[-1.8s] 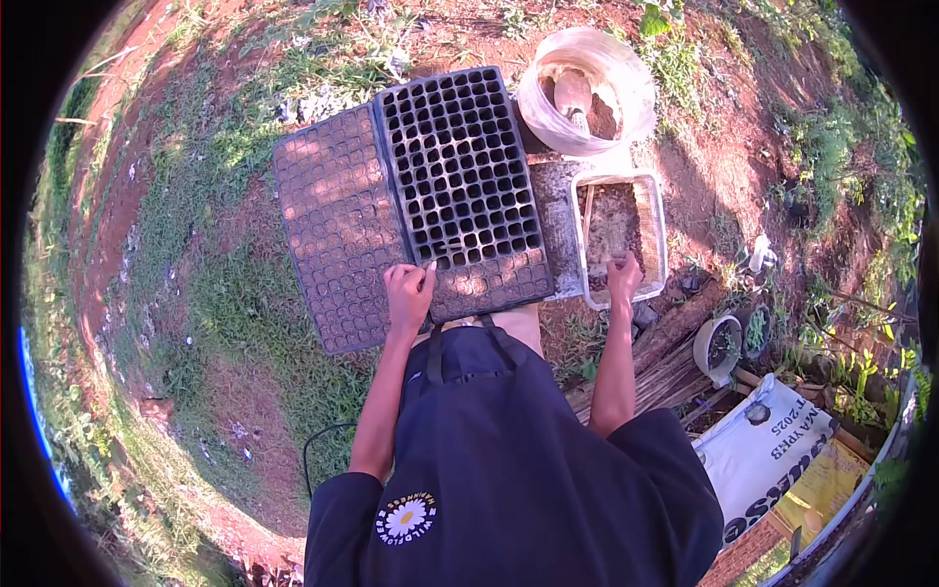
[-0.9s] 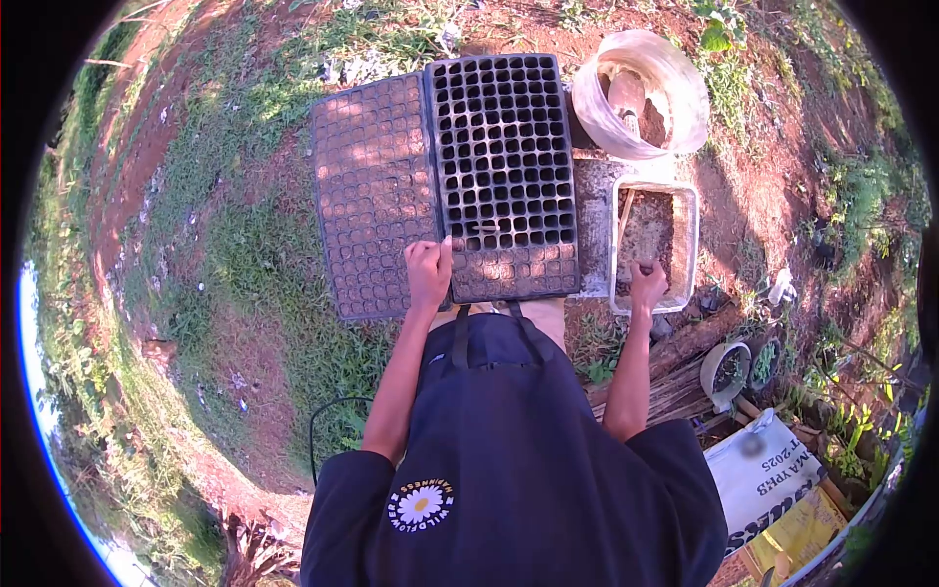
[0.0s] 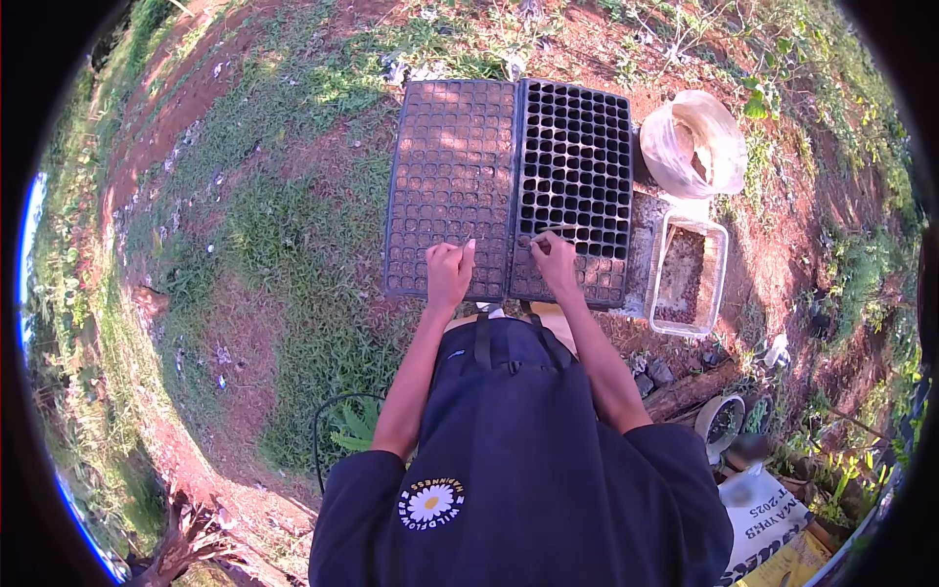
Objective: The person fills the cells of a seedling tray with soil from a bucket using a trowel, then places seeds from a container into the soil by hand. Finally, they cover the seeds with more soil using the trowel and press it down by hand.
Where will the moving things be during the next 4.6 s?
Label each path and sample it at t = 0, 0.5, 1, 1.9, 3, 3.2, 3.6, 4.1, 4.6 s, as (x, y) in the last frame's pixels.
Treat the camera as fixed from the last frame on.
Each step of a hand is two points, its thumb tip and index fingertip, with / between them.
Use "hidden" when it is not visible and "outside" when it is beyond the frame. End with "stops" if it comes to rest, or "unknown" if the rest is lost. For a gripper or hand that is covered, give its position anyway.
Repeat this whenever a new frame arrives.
left hand: (475, 247)/(469, 265) (465, 252)/(459, 272) (460, 252)/(455, 270) (497, 257)/(491, 255) (517, 263)/(524, 241) (518, 263)/(525, 242) (521, 259)/(527, 235) (522, 264)/(528, 239) (528, 251)/(527, 246)
right hand: (532, 246)/(534, 244) (530, 242)/(533, 239) (531, 248)/(534, 237) (536, 252)/(536, 238) (543, 262)/(543, 240) (567, 266)/(564, 247) (590, 293)/(587, 273) (589, 284)/(589, 266) (641, 262)/(647, 245)

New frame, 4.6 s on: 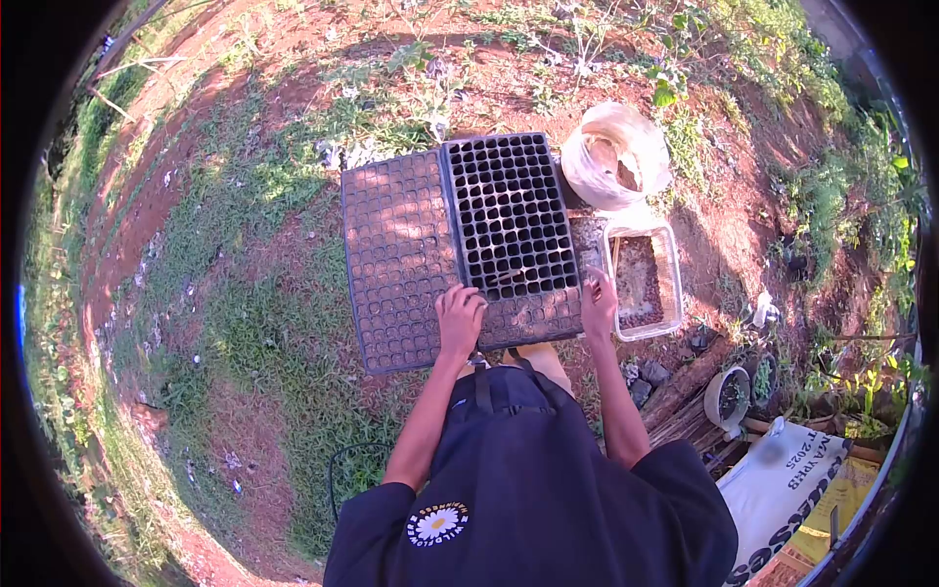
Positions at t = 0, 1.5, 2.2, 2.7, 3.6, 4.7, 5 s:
metal garden trowel: (606, 158) (629, 179) (622, 181) (614, 177) (601, 159) (633, 155) (634, 166)
left hand: (484, 306)/(481, 302) (601, 204)/(611, 174) (598, 202)/(606, 180) (598, 208)/(610, 185) (594, 210)/(609, 187) (545, 217)/(543, 195) (473, 243)/(468, 230)
right hand: (590, 285)/(591, 267) (643, 178)/(646, 166) (640, 184)/(641, 173) (625, 185)/(630, 172) (618, 166)/(623, 157) (658, 169)/(662, 159) (669, 182)/(668, 167)

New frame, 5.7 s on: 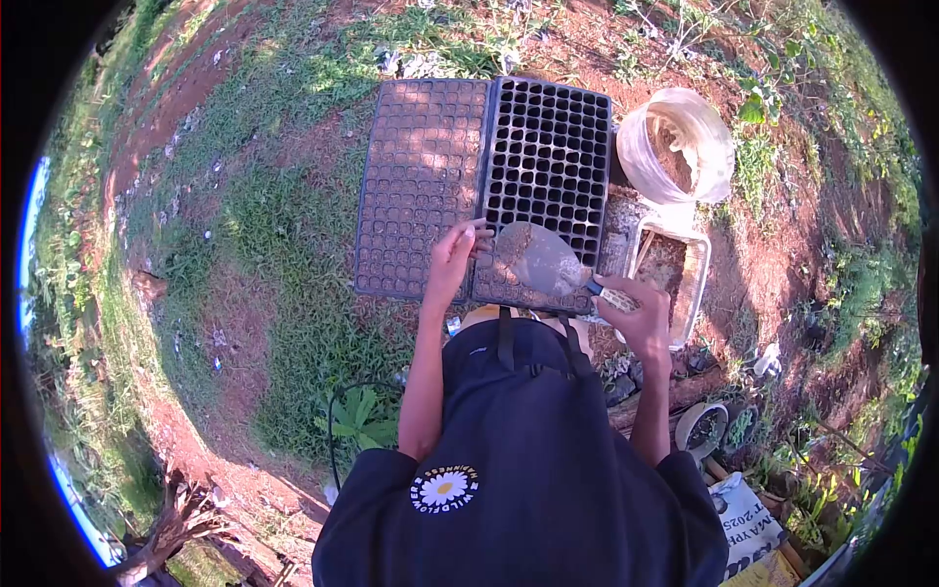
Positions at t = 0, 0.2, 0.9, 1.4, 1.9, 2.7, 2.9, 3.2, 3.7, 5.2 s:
metal garden trowel: (549, 264) (527, 279) (523, 277) (524, 274) (522, 274) (525, 279) (537, 275) (608, 246) (617, 229) (505, 277)
left hand: (472, 229)/(483, 220) (464, 243)/(477, 237) (486, 254)/(485, 255) (488, 255)/(485, 253) (488, 254)/(486, 252) (488, 255)/(486, 257) (476, 255)/(476, 253) (471, 255)/(472, 247) (472, 264)/(470, 255) (479, 308)/(478, 287)
right hand: (600, 304)/(605, 281) (577, 316)/(579, 294) (558, 298)/(559, 283) (559, 295)/(558, 280) (558, 295)/(559, 280) (561, 299)/(563, 284) (579, 303)/(581, 287) (654, 290)/(658, 267) (666, 259)/(663, 253) (538, 297)/(544, 278)

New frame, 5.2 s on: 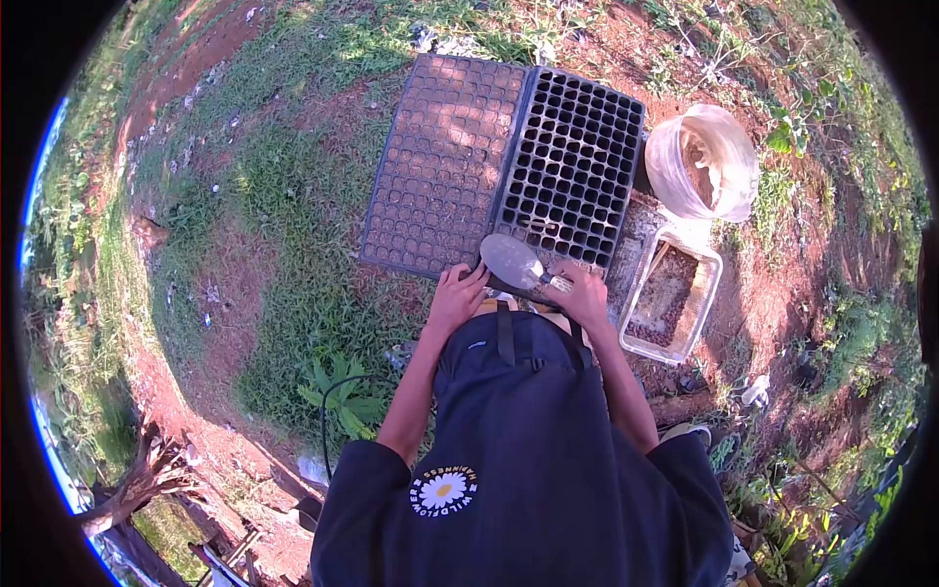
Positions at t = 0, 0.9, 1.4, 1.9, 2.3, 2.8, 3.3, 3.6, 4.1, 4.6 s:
metal garden trowel: (518, 264) (533, 249) (565, 261) (574, 263) (580, 258) (719, 185) (701, 177) stops
small thin wooden stick: (540, 222) (540, 222) (540, 222) (540, 222) (540, 222) (540, 222) (540, 222) (540, 222) (546, 225) (532, 246)
left hand: (485, 293)/(487, 271) (487, 292)/(488, 271) (506, 259)/(510, 242) (516, 248)/(520, 230) (516, 255)/(520, 237) (515, 258)/(522, 233) (509, 261)/(503, 233) (508, 259)/(508, 234) (512, 263)/(512, 240) (510, 261)/(509, 242)
right hand: (548, 289)/(556, 272) (563, 280)/(574, 265) (592, 292)/(601, 278) (596, 297)/(607, 283) (605, 294)/(615, 280) (721, 231)/(731, 227) (684, 205)/(695, 196) (543, 223)/(554, 194) (558, 226)/(565, 228) (543, 253)/(542, 244)

